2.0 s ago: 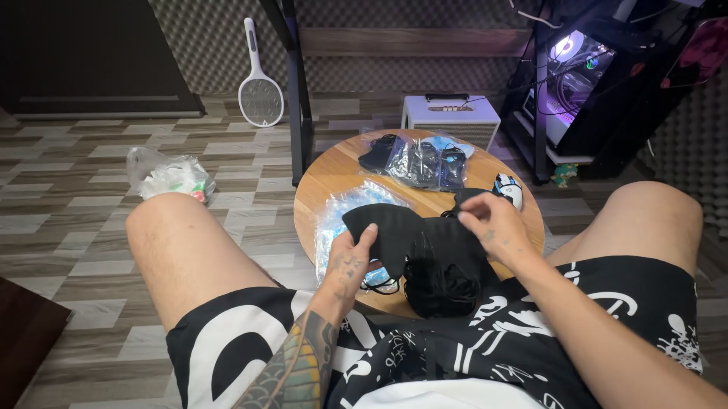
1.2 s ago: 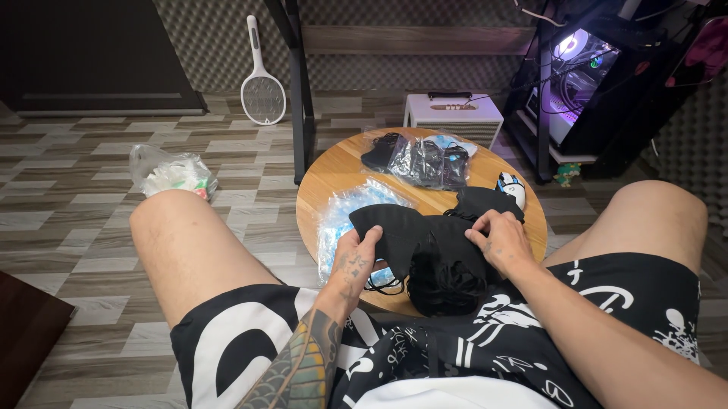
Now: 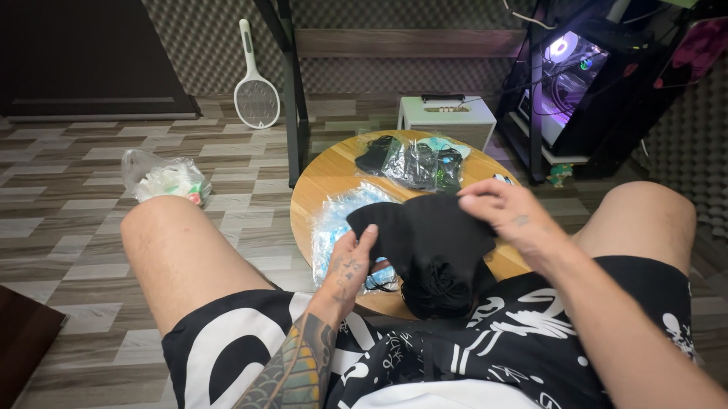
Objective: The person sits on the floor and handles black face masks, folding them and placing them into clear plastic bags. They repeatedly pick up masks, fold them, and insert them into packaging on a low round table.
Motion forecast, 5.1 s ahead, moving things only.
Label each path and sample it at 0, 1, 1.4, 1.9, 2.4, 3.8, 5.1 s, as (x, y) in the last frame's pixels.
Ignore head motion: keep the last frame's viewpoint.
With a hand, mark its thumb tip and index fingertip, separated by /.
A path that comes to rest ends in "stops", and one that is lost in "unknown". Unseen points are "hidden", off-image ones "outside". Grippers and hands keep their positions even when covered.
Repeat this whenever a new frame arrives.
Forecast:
stack of black face masks: (378, 227) (400, 240) (412, 245) (411, 245) (411, 245) (409, 257) (410, 259)
black face mask: (444, 231) (407, 239) hidden hidden hidden hidden hidden
left hand: (373, 227)/(380, 234) (387, 218)/(400, 234) (373, 210)/(383, 208) (371, 210)/(381, 210) (370, 211)/(382, 212) (376, 209)/(387, 220) (379, 211)/(387, 223)
right hand: (463, 203)/(462, 193) (417, 205)/(412, 210) (426, 212)/(416, 216) (423, 216)/(414, 222) (423, 218)/(416, 225) (418, 229)/(411, 237) (420, 231)/(413, 238)

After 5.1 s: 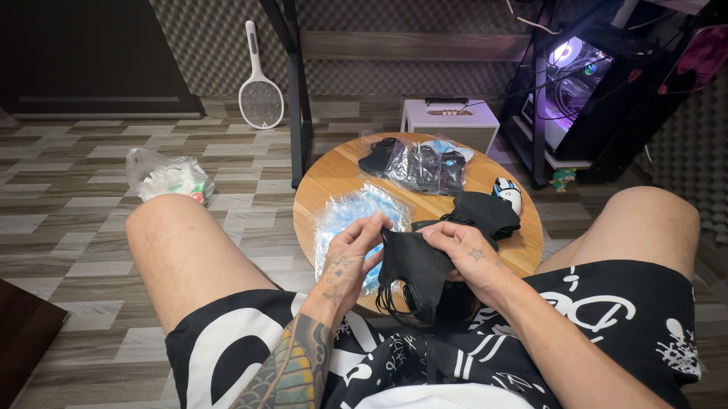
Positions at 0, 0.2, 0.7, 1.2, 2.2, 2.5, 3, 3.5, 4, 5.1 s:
stack of black face masks: (414, 261) (414, 255) (412, 247) (376, 233) (377, 232) (382, 229) (399, 241) (404, 239) (414, 245) (382, 230)
black face mask: hidden hidden hidden (441, 243) (467, 229) (452, 225) (408, 236) (409, 237) hidden hidden
left hand: (384, 213)/(392, 224) (379, 209)/(391, 215) (416, 241)/(418, 256) (367, 230)/(372, 240) (370, 230)/(372, 238) (378, 225)/(384, 239) (414, 229)/(417, 248) (396, 218)/(412, 242) (374, 209)/(386, 207) (380, 223)/(382, 232)
right hand: (424, 233)/(417, 240) (431, 227)/(424, 231) (431, 222)/(423, 229) (454, 246)/(463, 225) (481, 207)/(482, 202) (456, 201)/(455, 194) (413, 212)/(416, 206) (414, 209)/(417, 197) (425, 216)/(414, 220) (453, 245)/(459, 229)

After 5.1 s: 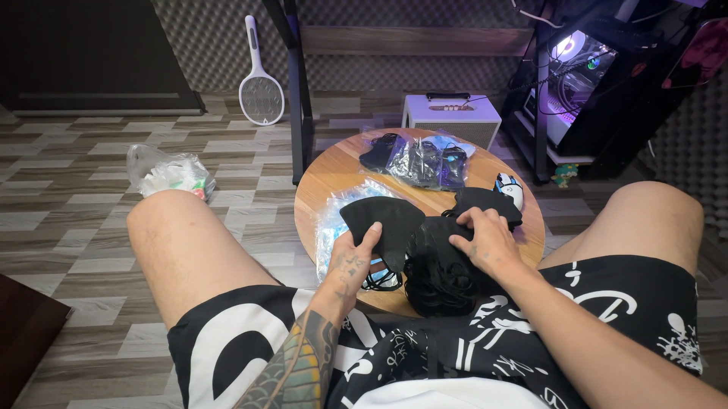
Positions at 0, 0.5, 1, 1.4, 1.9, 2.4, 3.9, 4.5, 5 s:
stack of black face masks: (383, 226) (383, 226) (377, 221) (396, 237) (404, 235) (415, 239) (379, 224) stops
black face mask: (444, 239) (449, 238) (432, 236) (404, 232) (409, 233) hidden hidden hidden hidden
left hand: (382, 219)/(383, 228) (383, 220)/(382, 226) (386, 219)/(389, 230) (417, 231)/(416, 247) (404, 208)/(414, 227) (374, 202)/(390, 200) (373, 219)/(375, 231) (375, 219)/(376, 231) (386, 221)/(388, 236)
right hand: (455, 241)/(461, 225) (464, 228)/(468, 220) (433, 205)/(431, 197) (408, 205)/(411, 199) (410, 204)/(412, 200) (429, 203)/(421, 210) (461, 238)/(473, 221) (477, 220)/(477, 213) (442, 209)/(439, 201)

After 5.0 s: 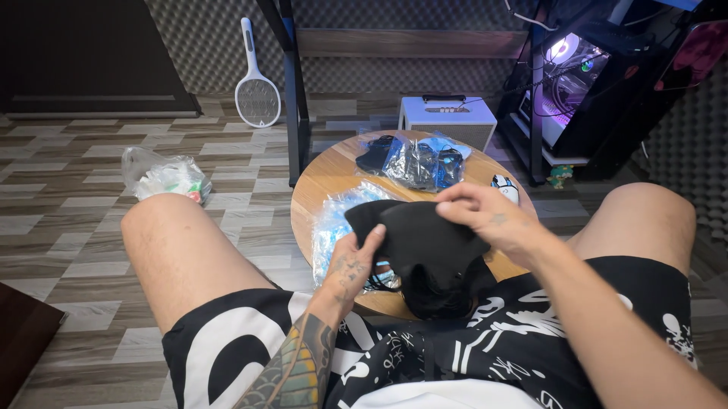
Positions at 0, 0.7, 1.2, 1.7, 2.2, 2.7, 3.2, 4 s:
stack of black face masks: (373, 223) (403, 237) (410, 241) (410, 245) (406, 236) (377, 227) stops
black face mask: (429, 235) (407, 234) (412, 240) hidden hidden hidden hidden hidden
black face mask: hidden hidden hidden hidden hidden (441, 241) (448, 237) (453, 221)
left hand: (383, 223)/(386, 238) (367, 188)/(409, 218) (393, 198)/(412, 220) (371, 206)/(382, 206) (410, 232)/(410, 248) (373, 221)/(374, 234) (376, 223)/(378, 234) (369, 223)/(372, 235)
right hand: (439, 211)/(436, 203) (417, 213)/(421, 207) (414, 210)/(409, 209) (416, 220)/(402, 223) (408, 200)/(400, 202) (456, 244)/(464, 225) (463, 236)/(470, 224) (469, 203)/(463, 193)

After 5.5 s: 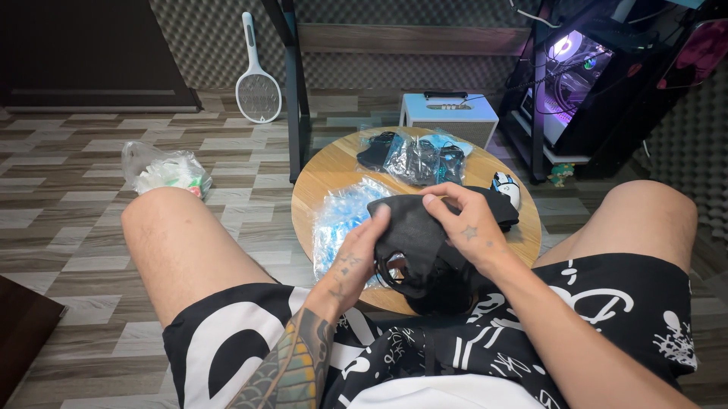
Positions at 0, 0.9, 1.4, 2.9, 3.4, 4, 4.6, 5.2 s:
stack of black face masks: (405, 232) (407, 236) (382, 227) (376, 224) (395, 233) (406, 236) (414, 233) (410, 238)
black face mask: hidden hidden (446, 237) (474, 190) (404, 225) (411, 232) hidden hidden
left hand: (393, 199)/(408, 217) (410, 225)/(411, 235) (376, 221)/(377, 229) (369, 218)/(370, 227) (407, 221)/(405, 234) (381, 196)/(399, 220) (368, 199)/(385, 198) (371, 204)/(379, 202)
right hand: (426, 198)/(418, 196) (419, 199)/(409, 200) (461, 231)/(467, 222) (503, 173)/(507, 167) (423, 205)/(429, 198) (422, 216)/(427, 209) (436, 203)/(424, 200) (429, 213)/(418, 215)

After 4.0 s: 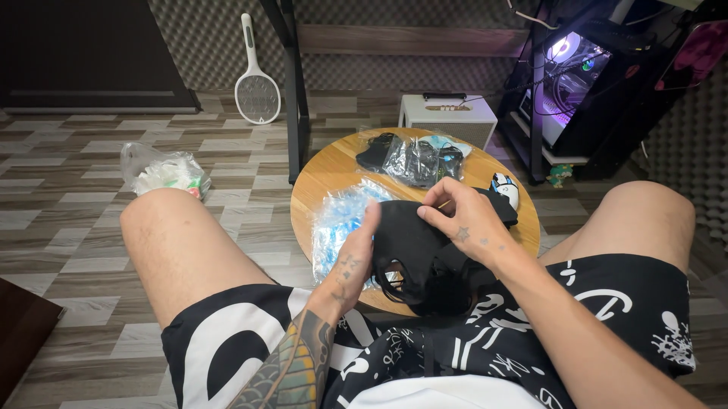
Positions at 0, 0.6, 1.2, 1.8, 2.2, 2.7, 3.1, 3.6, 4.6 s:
stack of black face masks: (405, 236) (413, 233) (410, 238) (410, 239) (409, 241) (411, 241) (406, 238) (377, 221) (379, 224)
black face mask: hidden hidden hidden hidden hidden hidden hidden (440, 236) (460, 223)
left hand: (380, 196)/(399, 220) (367, 199)/(384, 198) (370, 204)/(378, 202) (373, 204)/(381, 204) (366, 199)/(380, 200) (376, 200)/(398, 208) (414, 233)/(413, 245) (376, 217)/(375, 228) (377, 221)/(377, 233)
right hand: (421, 216)/(426, 209) (435, 203)/(423, 200) (429, 213)/(417, 216) (434, 214)/(423, 221) (432, 216)/(422, 221) (435, 216)/(425, 221) (429, 202)/(421, 207) (453, 241)/(463, 222) (482, 204)/(482, 199)

